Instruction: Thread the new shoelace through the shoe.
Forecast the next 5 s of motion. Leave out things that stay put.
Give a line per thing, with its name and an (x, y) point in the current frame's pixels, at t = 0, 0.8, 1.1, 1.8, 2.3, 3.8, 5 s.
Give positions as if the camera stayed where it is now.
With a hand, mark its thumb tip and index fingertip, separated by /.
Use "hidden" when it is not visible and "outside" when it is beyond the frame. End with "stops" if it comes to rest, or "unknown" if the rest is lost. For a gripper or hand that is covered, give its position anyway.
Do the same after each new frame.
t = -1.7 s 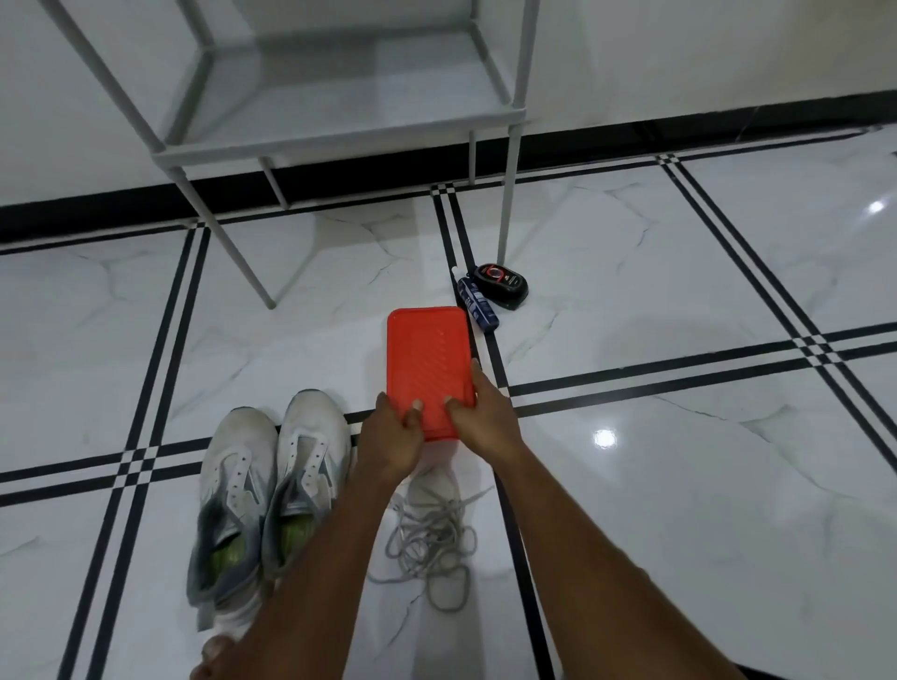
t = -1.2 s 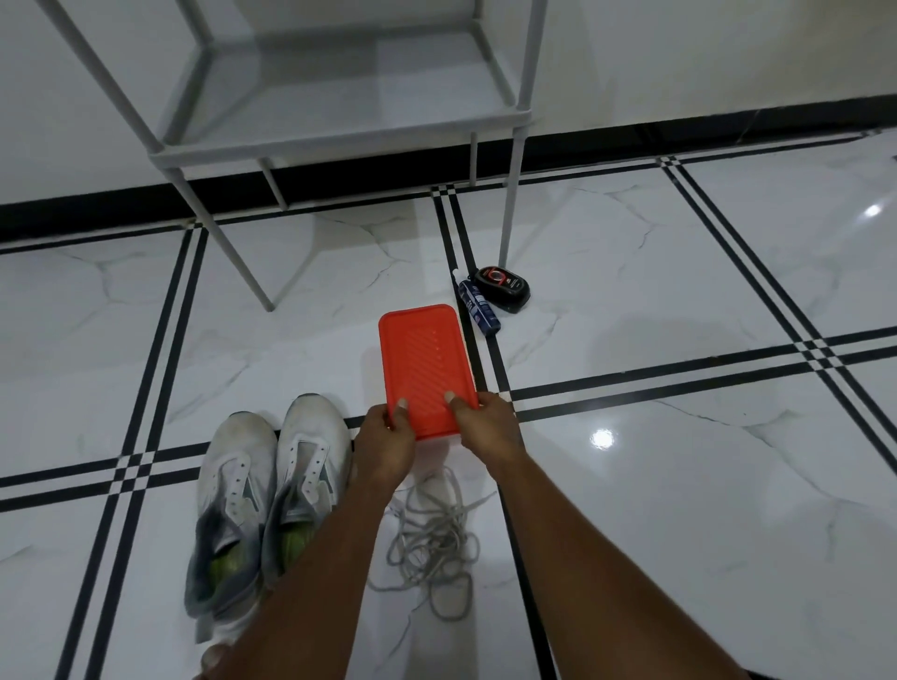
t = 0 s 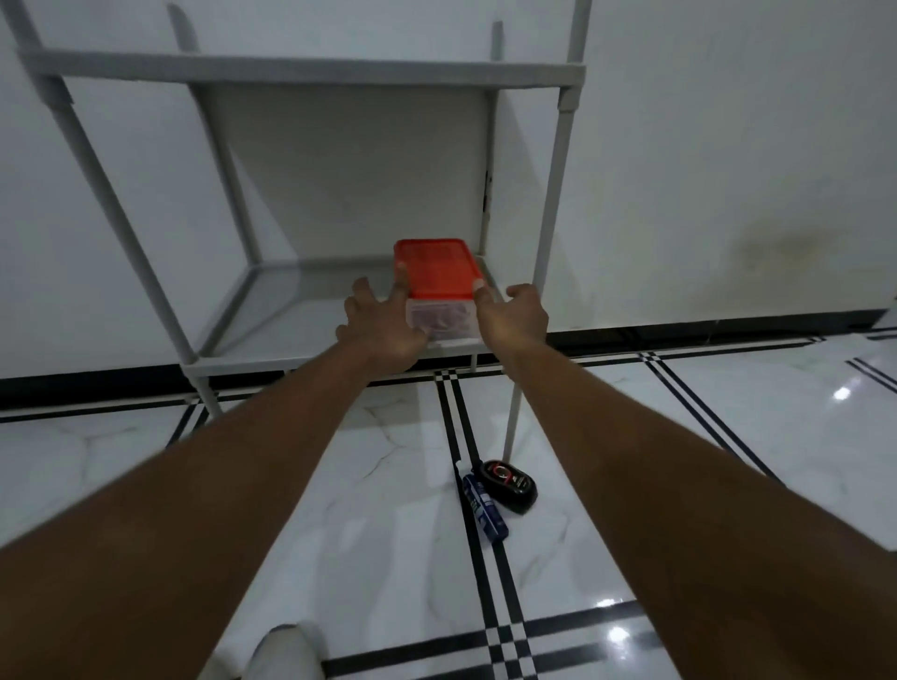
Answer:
clear plastic box with red lid: (439, 289) (411, 374) stops
white sneaker with green insole: (214, 670) (214, 670) outside outside outside stops
white sneaker with green insole: (285, 658) (285, 658) outside (413, 664) (402, 666) outside outside
left hand: (433, 328)/(400, 263) outside outside outside outside (545, 617)/(553, 638) (429, 647)/outside
right hand: (484, 278)/(505, 290) outside outside outside outside outside/(515, 660) (598, 666)/(608, 632)

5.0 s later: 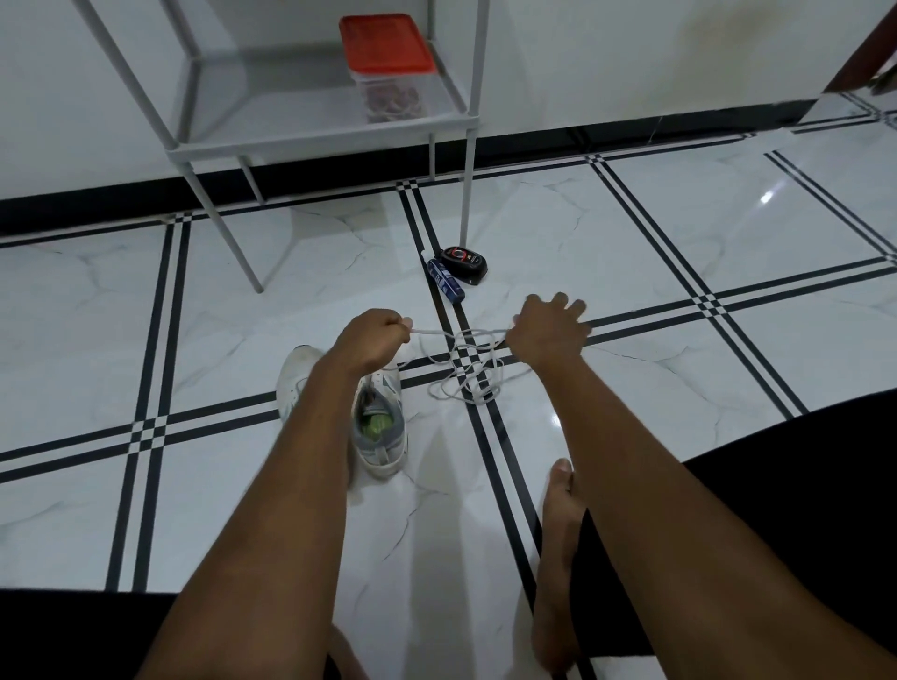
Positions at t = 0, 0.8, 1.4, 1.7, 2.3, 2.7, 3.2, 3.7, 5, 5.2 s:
white sneaker with green insole: (378, 411) (378, 411) (378, 411) (374, 399) (404, 455) (406, 457) (406, 459) (408, 459) (421, 446) (419, 445)
white shoelace: (460, 336) (287, 360) (254, 353) (344, 379) (397, 422) (387, 414) (386, 410) (386, 410) (394, 387) (389, 373)
white shoelace: (469, 373) (432, 385) (466, 357) stops
left hand: (408, 320)/(408, 343) (341, 346)/(341, 371) (374, 360)/(374, 378) (386, 417)/(372, 398) (410, 430)/(391, 425) (404, 426)/(398, 420) (408, 425)/(401, 418) (394, 429)/(409, 428) (375, 388)/(377, 398) (354, 357)/(359, 364)
right hand: (515, 329)/(524, 316) (419, 357)/(431, 349) (377, 370)/(381, 375) (413, 363)/(413, 374) (429, 410)/(428, 417) (422, 413)/(418, 419) (417, 410)/(413, 416) (411, 413)/(410, 416) (447, 427)/(457, 435) (433, 416)/(448, 400)

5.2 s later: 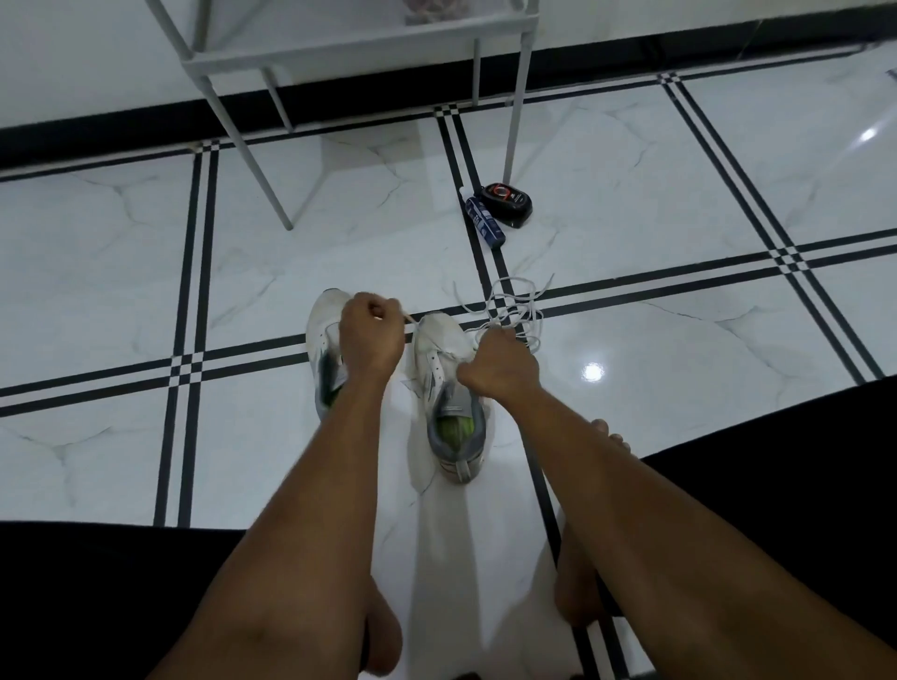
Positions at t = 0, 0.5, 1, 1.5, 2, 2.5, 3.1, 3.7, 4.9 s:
white shoelace: (425, 334) (472, 351) (437, 358) (430, 362) (437, 363) (444, 356) (444, 354) (446, 353) (435, 344)
left hand: (385, 303)/(390, 311) (443, 354)/(429, 365) (416, 370)/(421, 362) (412, 373)/(423, 369) (420, 371)/(428, 368) (420, 358)/(409, 361) (431, 352)/(417, 353) (435, 354)/(424, 352) (421, 324)/(413, 331)
right hand: (466, 369)/(482, 353) (466, 315)/(470, 316) (444, 360)/(443, 365) (442, 362)/(442, 372) (437, 372)/(445, 360) (432, 402)/(446, 395) (435, 399)/(445, 390) (437, 397)/(450, 386) (438, 397)/(453, 381)

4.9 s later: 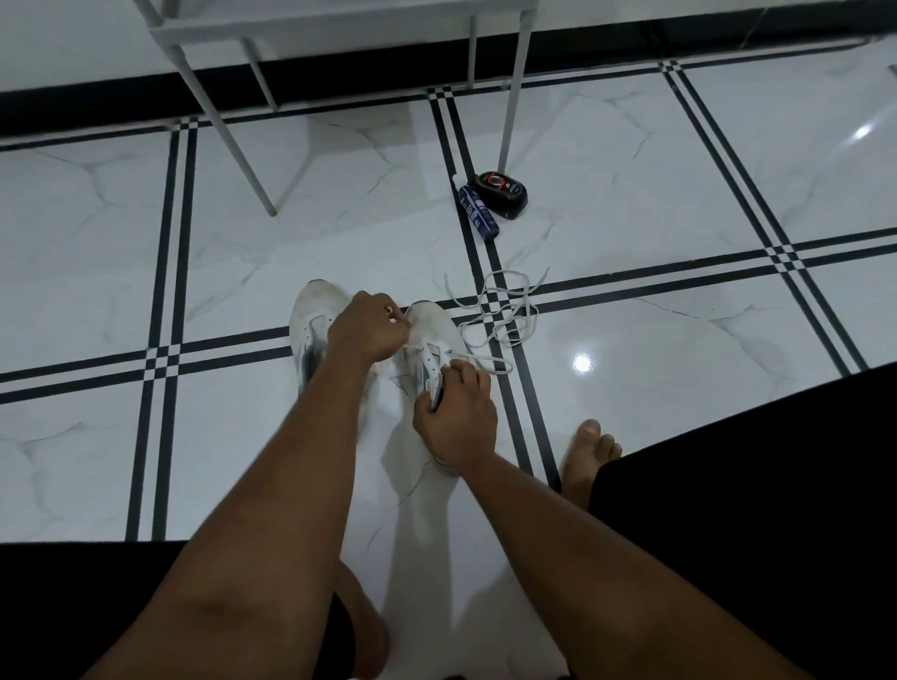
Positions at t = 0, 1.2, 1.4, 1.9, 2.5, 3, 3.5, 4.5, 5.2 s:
white shoelace: (425, 341) (423, 343) (424, 348) (404, 326) (383, 327) (398, 331) (388, 329) (462, 333) (462, 341)
left hand: (411, 319)/(402, 327) (425, 335)/(414, 341) (428, 348)/(414, 351) (383, 325)/(384, 317) (424, 340)/(417, 352) (391, 329)/(401, 326) (417, 365)/(404, 372) stops
right hand: (427, 396)/(443, 378) (428, 397)/(443, 380) (427, 397)/(442, 383) (427, 397)/(444, 380) (448, 358)/(444, 374) (427, 379)/(445, 373) (447, 338)/(448, 355) (461, 319)/(456, 312) (479, 350)/(461, 354)

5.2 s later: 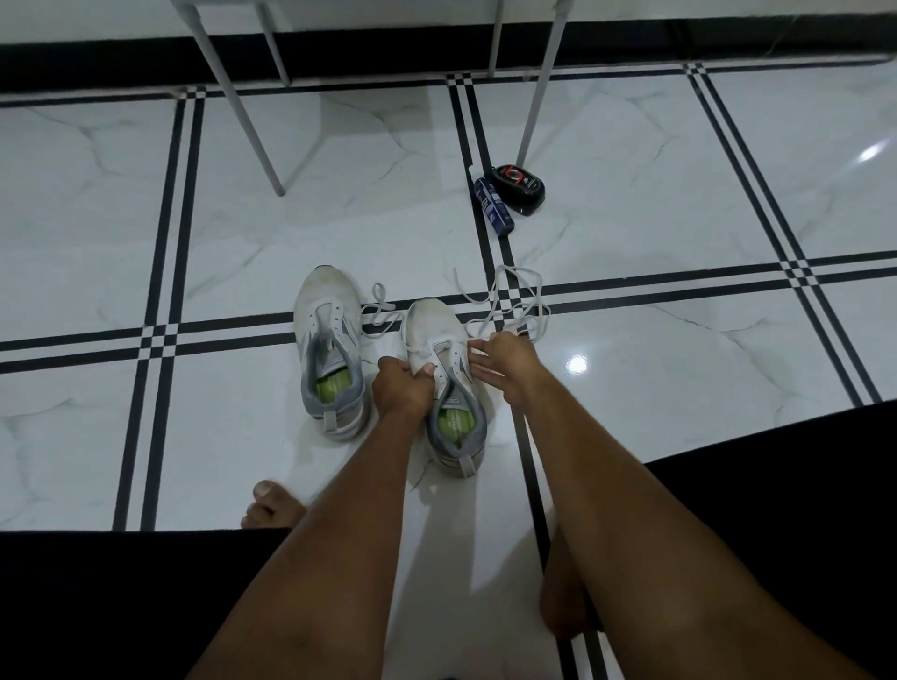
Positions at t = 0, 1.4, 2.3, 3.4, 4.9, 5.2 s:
white sneaker with green insole: (447, 387) (445, 389) (451, 427) stops
white shoelace: (472, 338) (472, 337) (442, 311) (472, 68) outside (448, 103)
left hand: (431, 363)/(406, 369) (428, 365)/(404, 370) (428, 290)/(439, 296) outside unknown
right hand: (489, 348)/(470, 351) (480, 341)/(472, 343) (452, 279)/(442, 301) outside outside outside

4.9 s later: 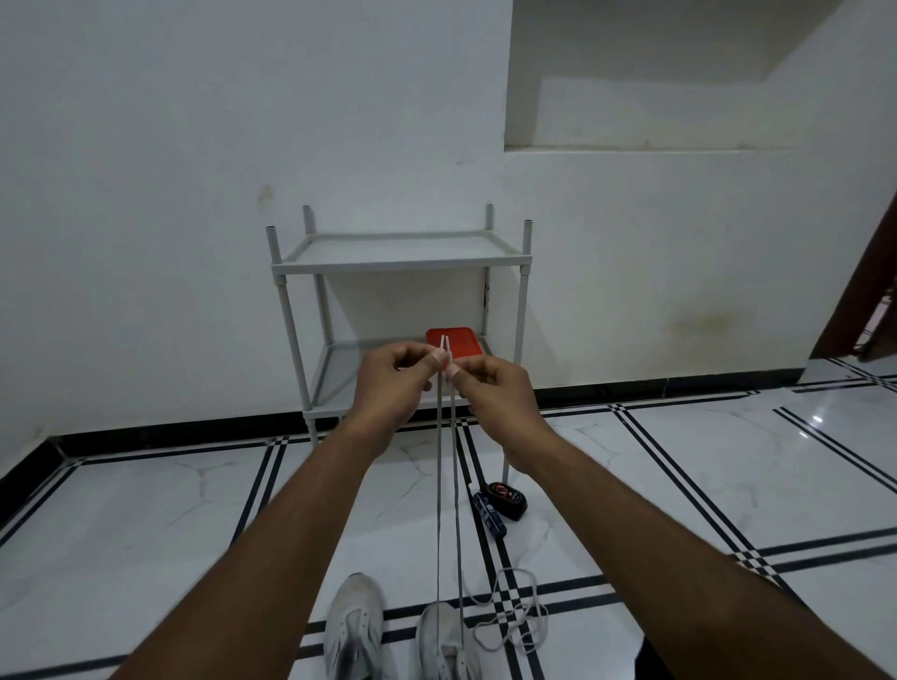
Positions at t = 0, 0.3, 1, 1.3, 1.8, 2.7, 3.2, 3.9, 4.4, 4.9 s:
white sneaker with green insole: (447, 649) (447, 649) outside outside outside outside outside outside outside outside
white shoelace: (448, 470) (448, 499) (466, 618) (452, 663) (447, 664) (436, 652) (432, 652) (436, 662) (425, 639) (459, 646)
left hand: (438, 349)/(442, 352) (414, 397)/(416, 399) (452, 636)/(436, 660) (434, 678)/outside outside/(439, 671) (415, 674)/(400, 678) (437, 623)/(417, 643) (450, 665)/outside (418, 620)/(397, 621) (453, 653)/(461, 653)
right hand: (453, 362)/(451, 366) (473, 393)/(468, 396) (473, 633)/(467, 644) (465, 661)/(464, 671) (453, 667)/(450, 675) outside outside outside outside (484, 675)/outside

